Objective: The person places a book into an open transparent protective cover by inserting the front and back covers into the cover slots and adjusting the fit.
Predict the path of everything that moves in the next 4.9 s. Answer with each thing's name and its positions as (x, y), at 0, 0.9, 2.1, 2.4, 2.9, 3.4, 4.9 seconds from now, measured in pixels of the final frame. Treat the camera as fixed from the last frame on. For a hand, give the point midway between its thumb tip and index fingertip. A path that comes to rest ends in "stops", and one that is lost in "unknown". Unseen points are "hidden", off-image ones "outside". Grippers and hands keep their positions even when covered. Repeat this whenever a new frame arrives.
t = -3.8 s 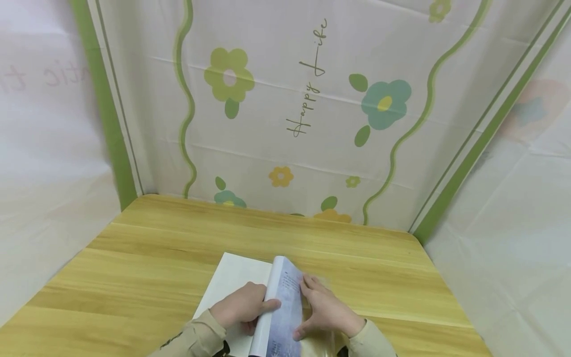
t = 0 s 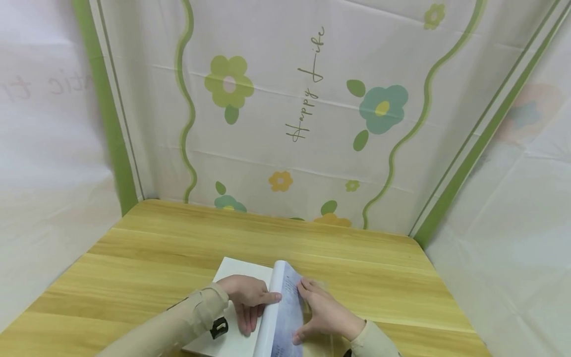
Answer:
transparent book cover: (313, 333) (314, 335) (315, 334) (315, 334) (314, 335) (314, 324) (314, 322)
right hand: (296, 313) (296, 313) (298, 316) (298, 316) (298, 316) (303, 317) (306, 319)

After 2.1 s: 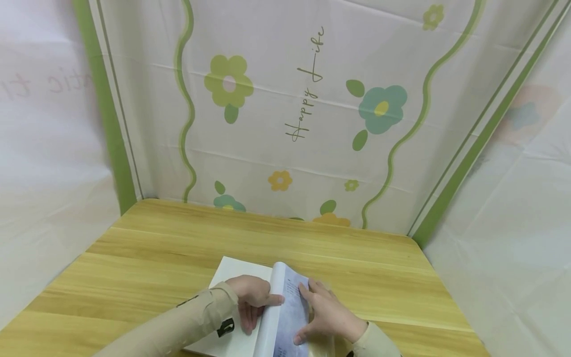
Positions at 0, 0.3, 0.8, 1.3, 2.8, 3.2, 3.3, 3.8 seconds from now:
transparent book cover: (314, 333) (314, 333) (314, 334) (313, 323) stops

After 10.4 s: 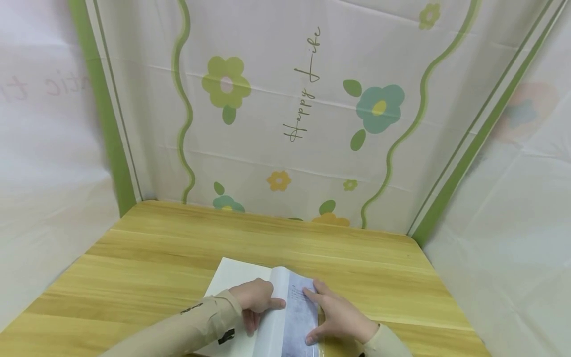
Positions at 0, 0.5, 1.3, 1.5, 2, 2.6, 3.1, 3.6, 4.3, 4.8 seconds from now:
left hand: (274, 310) (271, 311) (268, 316) (269, 316) (269, 319) (268, 324) (268, 326) (273, 326) (274, 324) (274, 308)
right hand: (305, 317) (306, 324) (309, 328) (309, 327) (308, 327) stops

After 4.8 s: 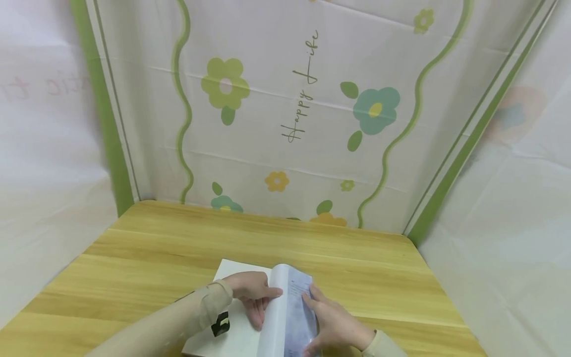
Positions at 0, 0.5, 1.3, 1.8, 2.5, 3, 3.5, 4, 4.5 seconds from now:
right hand: (302, 326) (303, 326) (300, 327) (299, 327) (303, 318) (325, 289) (321, 290) (317, 292) (322, 287)

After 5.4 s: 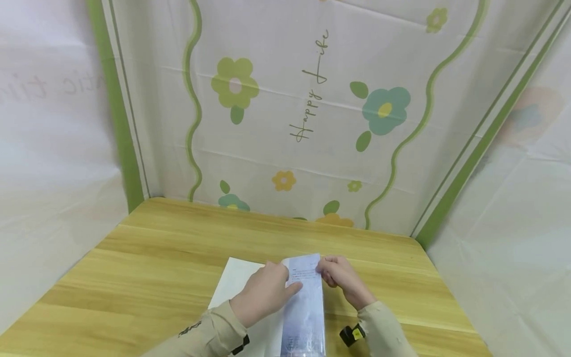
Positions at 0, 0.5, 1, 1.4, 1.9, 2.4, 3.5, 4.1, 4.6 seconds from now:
book with pale blue cover: (276, 314) (266, 310) (265, 309) (263, 309) (253, 309) (253, 315) (250, 310) (248, 308) (254, 304)
transparent book cover: (303, 308) (296, 310) (296, 311) (292, 311) (283, 308) (269, 310) (260, 307) (254, 305) (258, 302)
left hand: (293, 293) (308, 303) (312, 305) (306, 302) (294, 295) (270, 286) (245, 283) (238, 284) (240, 280)
right hand: (321, 275) (318, 274) (317, 273) (314, 274) (306, 268) (303, 274) (300, 295) (297, 298) (297, 299)

